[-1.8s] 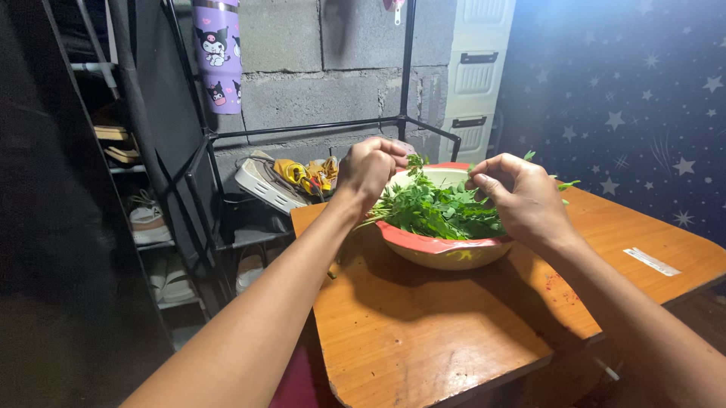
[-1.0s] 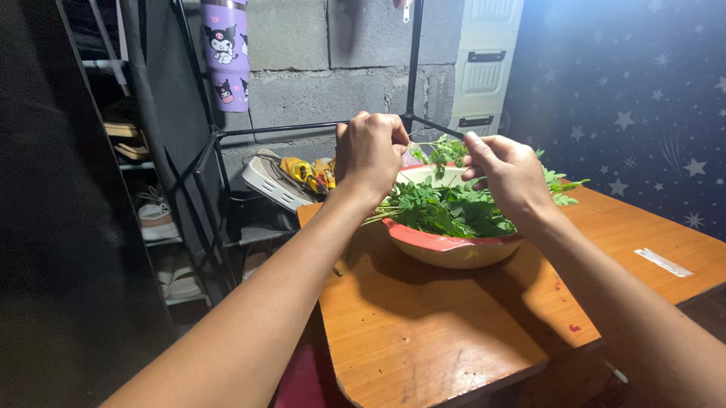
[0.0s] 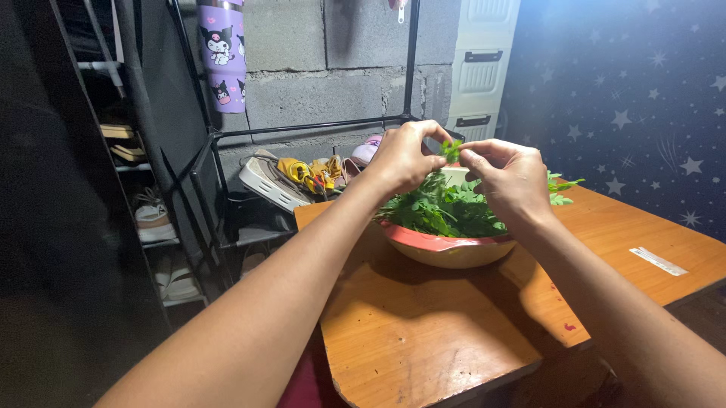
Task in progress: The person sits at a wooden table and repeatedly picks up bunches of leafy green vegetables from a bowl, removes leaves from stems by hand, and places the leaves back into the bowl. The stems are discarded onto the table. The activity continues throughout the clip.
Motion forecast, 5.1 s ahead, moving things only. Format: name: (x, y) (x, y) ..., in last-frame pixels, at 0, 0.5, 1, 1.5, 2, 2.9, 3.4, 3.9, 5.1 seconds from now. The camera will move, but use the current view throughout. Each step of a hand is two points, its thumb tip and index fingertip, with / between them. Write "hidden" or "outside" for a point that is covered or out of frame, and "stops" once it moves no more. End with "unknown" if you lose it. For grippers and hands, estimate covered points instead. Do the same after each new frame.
leafy green sprig: (449, 151) (449, 149) (444, 151) (439, 155) (409, 180) (411, 178) (430, 161) (419, 169) (444, 156)
left hand: (446, 162)/(445, 144) (450, 155)/(444, 153) (449, 147)/(446, 147) (448, 157)/(445, 157) (421, 157)/(419, 158) (423, 160)/(423, 160) (433, 165)/(430, 161) (423, 173)/(421, 164) (443, 171)/(429, 167)
right hand: (464, 154)/(460, 151) (459, 155)/(458, 154) (460, 156)/(457, 155) (455, 156)/(452, 160) (465, 159)/(466, 160) (454, 160)/(464, 147) (456, 163)/(457, 168) (473, 158)/(470, 166) (463, 153)/(459, 144)

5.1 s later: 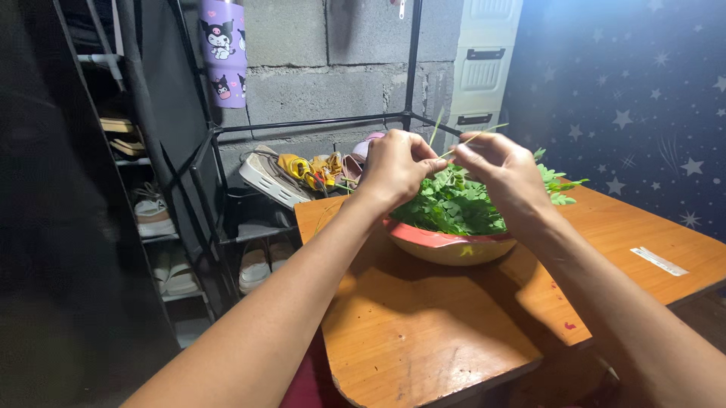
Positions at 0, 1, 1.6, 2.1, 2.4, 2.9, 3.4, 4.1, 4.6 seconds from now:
leafy green sprig: (445, 153) (331, 131) (334, 200) hidden hidden hidden hidden hidden hidden
leafy green sprig: hidden hidden hidden (407, 193) (412, 168) (437, 137) (416, 162) (464, 137) (466, 136)
left hand: (444, 168)/(430, 164) (323, 144)/(324, 141) (323, 196)/(317, 193) (365, 181)/(363, 173) (371, 131)/(372, 129) (387, 114)/(391, 111) (399, 167)/(368, 122) (404, 164)/(411, 143) (430, 168)/(430, 163)
right hand: (465, 150)/(461, 141) (477, 158)/(479, 156) (468, 165)/(469, 165) (466, 164)/(464, 164) (461, 163)/(460, 162) (451, 155)/(468, 132) (449, 159)/(450, 151) (460, 148)/(458, 131) (491, 135)/(494, 132)

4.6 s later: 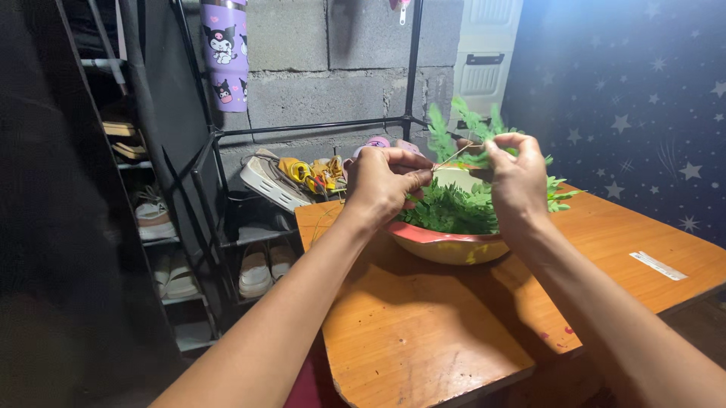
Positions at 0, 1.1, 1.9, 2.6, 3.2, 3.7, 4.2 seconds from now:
leafy green sprig: (465, 142) (435, 126) (425, 138) (390, 130) (384, 142) (388, 133) (379, 136)
small green leaf cluster: hidden hidden hidden hidden (454, 189) (448, 320) (448, 320)
left hand: (430, 173)/(430, 168) (418, 141)/(431, 133) (414, 128)/(422, 129) (374, 125)/(381, 127) (368, 144)/(372, 144) (371, 135)/(371, 138) (368, 143)/(371, 142)
right hand: (490, 141)/(493, 138) (453, 134)/(446, 142) (440, 153)/(434, 153) (451, 158)/(441, 174) (469, 159)/(459, 174) (491, 179)/(483, 156) (447, 187)/(448, 185)

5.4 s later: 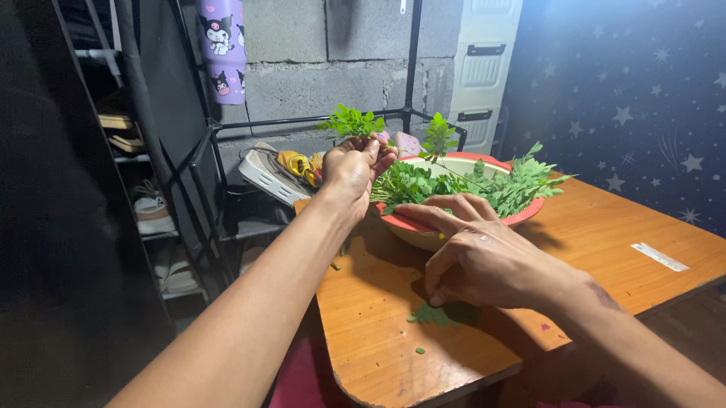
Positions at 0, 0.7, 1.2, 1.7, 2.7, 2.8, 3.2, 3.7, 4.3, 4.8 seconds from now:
leafy green sprig: (383, 136) (385, 134) (382, 136) (384, 140) (434, 155) (440, 146) (438, 141) (431, 153) (430, 141) (406, 126)
small green leaf cluster: (442, 313) (435, 309) (489, 171) hidden hidden hidden hidden hidden hidden hidden
left hand: (375, 138)/(381, 139) (375, 140)/(380, 140) (374, 139)/(378, 139) (383, 142)/(387, 142) (439, 146)/(434, 144) (443, 142)/(438, 143) (440, 129)/(436, 140) (434, 129)/(431, 142) (426, 122)/(427, 134) (436, 138)/(437, 158)
right hand: (437, 307)/(431, 297) (446, 307)/(437, 297) (492, 156)/(489, 156) (441, 177)/(440, 169) (442, 169)/(439, 160) (444, 156)/(440, 149) (455, 151)/(450, 155) (466, 160)/(451, 155) (456, 169)/(452, 168) (467, 150)/(457, 151)

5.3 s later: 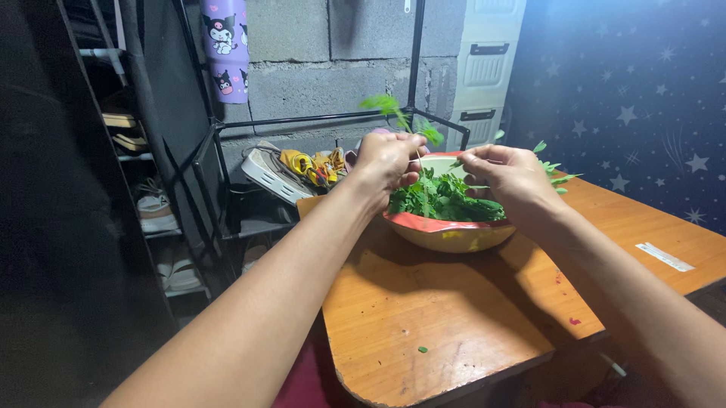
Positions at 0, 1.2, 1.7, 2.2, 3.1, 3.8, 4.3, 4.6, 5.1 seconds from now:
leafy green sprig: (406, 125) (429, 140) (448, 145) (431, 167) (449, 159) (338, 124) (342, 178) hidden hidden
leafy green sprig: hidden hidden hidden hidden hidden hidden hidden (396, 185) (402, 162)
left hand: (419, 138)/(423, 146) (449, 166)/(432, 170) (447, 157)/(443, 167) (433, 160)/(432, 170) (447, 157)/(444, 159) (324, 109)/(333, 105) (337, 164)/(346, 164) (366, 181)/(354, 176) (373, 144)/(364, 146)
right hand: (466, 155)/(460, 161) (459, 144)/(443, 155) (460, 150)/(452, 159) (466, 146)/(459, 154) (453, 152)/(446, 167) (455, 161)/(460, 184) (455, 166)/(457, 182) stops

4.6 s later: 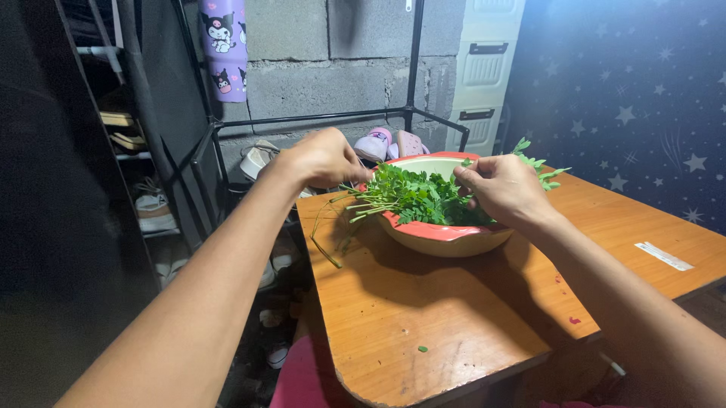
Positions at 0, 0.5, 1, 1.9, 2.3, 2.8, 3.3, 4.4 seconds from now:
leafy green sprig: (397, 185) (404, 162) (439, 106) (455, 134) (462, 127) (464, 127) (474, 114) (466, 127)
left hand: (367, 180)/(356, 176) (375, 144)/(365, 145) (387, 116)/(385, 126) (419, 150)/(416, 156) (422, 151)/(408, 154) (433, 158)/(423, 158) (433, 160)/(429, 164) (443, 172)/(433, 179)
right hand: (457, 169)/(460, 187) (457, 171)/(461, 188) (445, 161)/(443, 166) (434, 151)/(431, 157) (467, 150)/(461, 165) (448, 151)/(439, 160) (443, 155)/(438, 163) (474, 139)/(464, 142)

